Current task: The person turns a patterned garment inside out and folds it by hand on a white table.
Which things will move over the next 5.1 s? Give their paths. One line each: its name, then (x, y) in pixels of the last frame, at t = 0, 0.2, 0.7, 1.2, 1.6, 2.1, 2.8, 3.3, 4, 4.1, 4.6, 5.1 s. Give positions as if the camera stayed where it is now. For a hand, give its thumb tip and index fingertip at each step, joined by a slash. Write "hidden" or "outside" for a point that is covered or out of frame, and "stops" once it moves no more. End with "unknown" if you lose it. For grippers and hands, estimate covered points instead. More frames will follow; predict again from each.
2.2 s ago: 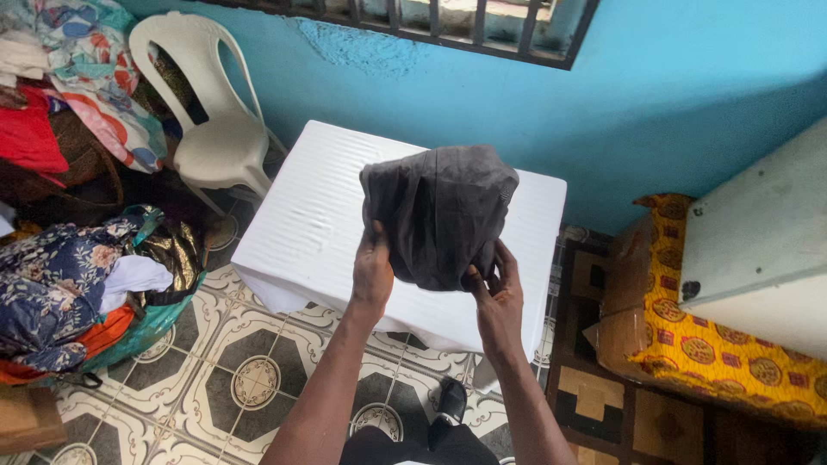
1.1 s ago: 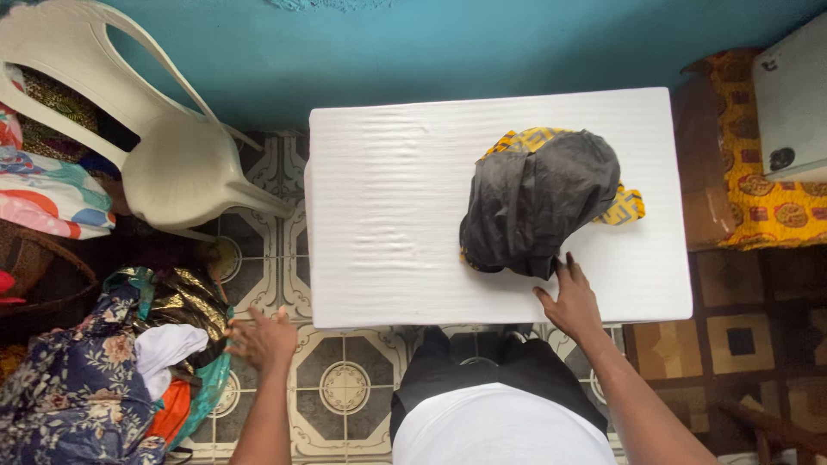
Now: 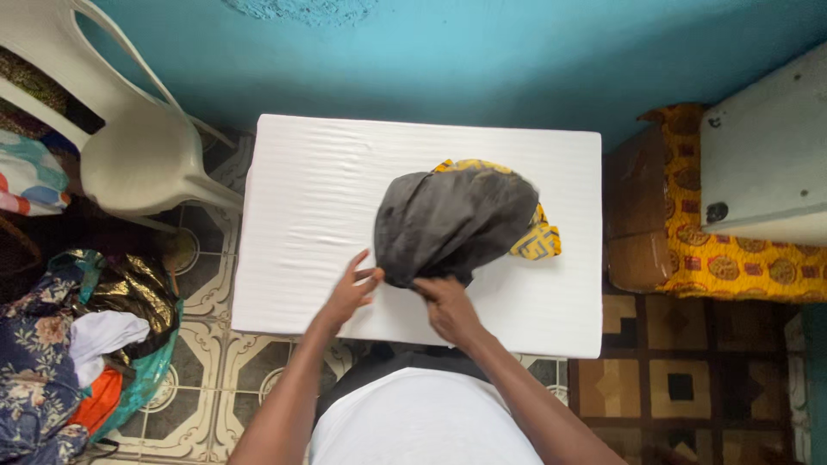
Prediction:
yellow patterned dress with black lining: (459, 222) (463, 245) (397, 245) (407, 200) (423, 208) (393, 223) (400, 223) (435, 228) (426, 235) (434, 236) stops
left hand: (379, 274)/(368, 255) (405, 272)/(393, 257) (280, 220)/(329, 232) (363, 268)/(339, 245) (368, 274)/(368, 260) (205, 201)/(221, 189) (308, 262)/(297, 235) (286, 241)/(272, 235) (317, 174)/(289, 176) (335, 230)/(314, 230) (356, 280)/(342, 256) (327, 281)/(324, 262)
right hand: (424, 291)/(414, 279) (408, 307)/(402, 294) (472, 269)/(493, 244) (481, 267)/(495, 257) (488, 238)/(491, 239) (614, 237)/(604, 241) (516, 268)/(513, 250) (657, 249)/(655, 244) (557, 216)/(584, 211) (495, 272)/(500, 263) (411, 268)/(413, 268) (506, 256)/(514, 248)

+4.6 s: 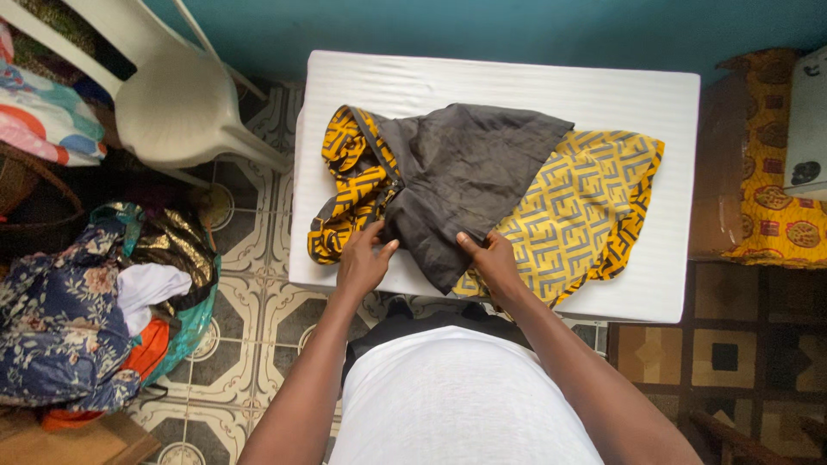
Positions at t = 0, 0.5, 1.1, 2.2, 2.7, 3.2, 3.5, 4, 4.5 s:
yellow patterned dress with black lining: (491, 201) (496, 200) (488, 205) (469, 192) (463, 187) (439, 204) (442, 199) (435, 211) (423, 227)
left hand: (397, 247)/(381, 222) (368, 248)/(364, 228) (321, 211)/(325, 186) (405, 275)/(392, 219) (446, 205)/(421, 180) (322, 231)/(274, 210) (414, 184)/(399, 180) (416, 181)/(415, 190) (415, 212)/(394, 198)
right hand: (459, 233)/(458, 233) (562, 218)/(569, 210) (619, 237)/(619, 221) (542, 250)/(561, 233) (423, 294)/(414, 284) (550, 224)/(568, 188) (525, 176)/(530, 169) (496, 208)/(485, 232) (516, 211)/(516, 208)

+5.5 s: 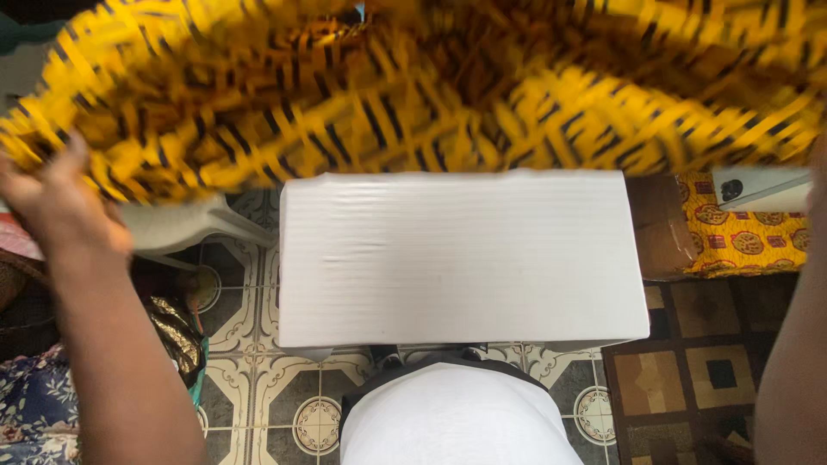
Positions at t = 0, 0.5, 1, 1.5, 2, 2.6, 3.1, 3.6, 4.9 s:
yellow patterned dress with black lining: (426, 90) (439, 239) (430, 236) (439, 238) (439, 248) (433, 245) (440, 236) (447, 234) (455, 196)
left hand: (78, 147)/(49, 118) (269, 331)/(238, 311) (372, 263)/(356, 237) (340, 281)/(351, 251) (326, 382)/(333, 368) (378, 305)/(364, 309) (356, 317)/(340, 314) (337, 339)/(332, 334) (176, 145)/(182, 142)
right hand: (777, 133)/(821, 110) (634, 292)/(649, 271) (488, 251)/(496, 222) (530, 337)/(510, 310) (553, 342)/(539, 316) (477, 311)/(485, 302) (556, 260)/(566, 262) (510, 308)/(511, 300) (705, 156)/(705, 146)

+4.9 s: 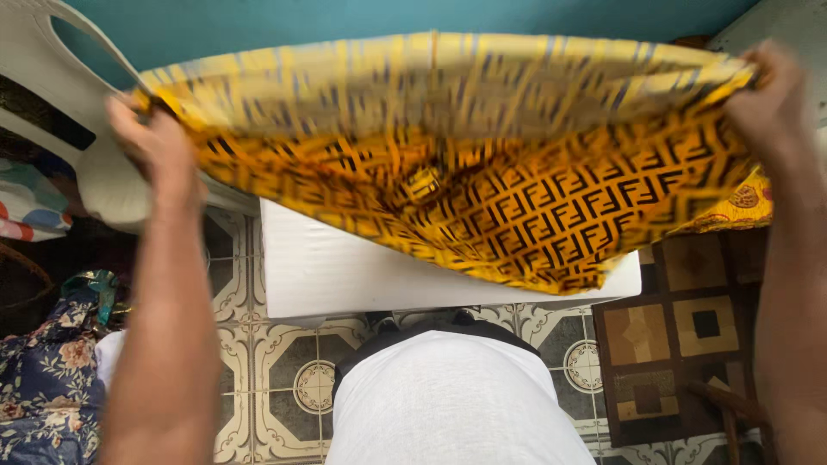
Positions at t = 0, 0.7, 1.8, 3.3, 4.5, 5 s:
yellow patterned dress with black lining: (452, 155) (479, 159) (457, 206) (451, 195) stops
left hand: (144, 104)/(150, 100) (221, 192)/(225, 170) (233, 331)/(229, 311) (389, 243)/(381, 239) (384, 244)/(389, 240) (383, 245)/(383, 249)
right hand: (726, 103)/(727, 92) (764, 134)/(758, 128) (670, 301)/(673, 278) (505, 230)/(504, 229) (484, 254)/(497, 220) (543, 214)/(557, 187)

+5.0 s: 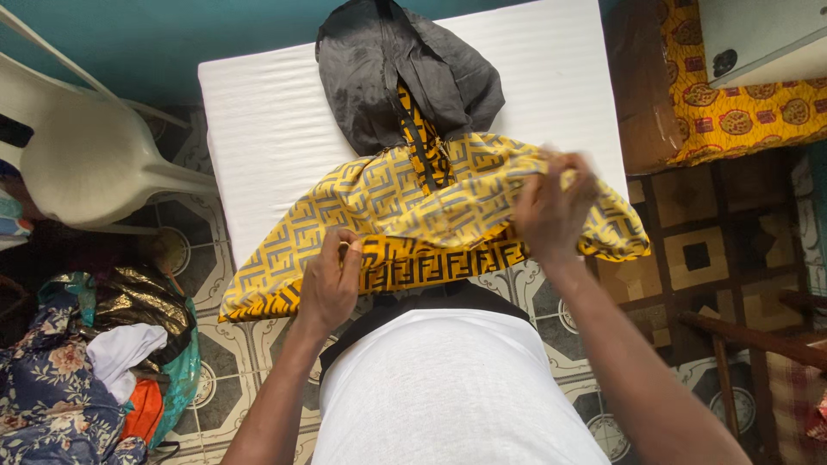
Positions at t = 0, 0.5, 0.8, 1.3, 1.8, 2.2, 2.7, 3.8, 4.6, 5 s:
yellow patterned dress with black lining: (424, 171) (415, 170) (425, 183) (425, 186) (429, 181) (392, 34) (419, 168) (424, 170) (419, 172) (422, 178)
left hand: (353, 242)/(355, 245) (372, 296)/(361, 278) (337, 338)/(344, 318) (348, 197)/(319, 182) (332, 142)/(335, 161) outside (362, 274)/(354, 262) (337, 268)/(343, 261) (394, 198)/(378, 169) (390, 222)/(378, 198)
right hand: (526, 186)/(540, 156) (523, 234)/(518, 223) (551, 323)/(536, 313) (497, 169)/(514, 148) (495, 125)/(506, 148) outside (518, 247)/(508, 236) (509, 261)/(498, 257) (447, 196)/(458, 177) (467, 259)/(468, 247)

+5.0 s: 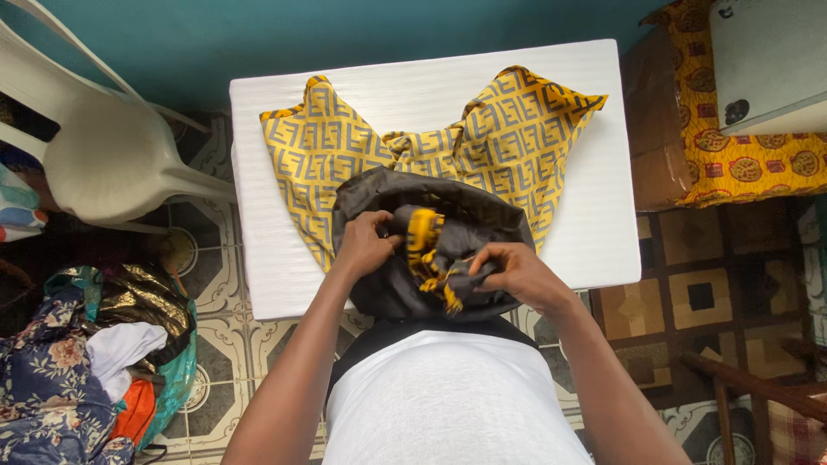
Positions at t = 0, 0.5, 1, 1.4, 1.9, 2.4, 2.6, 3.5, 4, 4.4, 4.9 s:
yellow patterned dress with black lining: (433, 200) (435, 212) (437, 115) (429, 145) (466, 188) (416, 152) (437, 200) (613, 207) (649, 145) (618, 168) (614, 188)
left hand: (398, 241)/(387, 216) (393, 238)/(391, 244) (250, 56)/(279, 45) outside (431, 34)/outside outside (499, 29)/outside (411, 247)/(397, 243) (459, 217)/(457, 224) (401, 187)/(393, 182) (380, 204)/(367, 205)
right hand: (472, 283)/(474, 272) (523, 250)/(506, 228) (644, 32)/outside outside outside (518, 227)/(517, 223) (505, 208)/(555, 148) outside outside outside outside

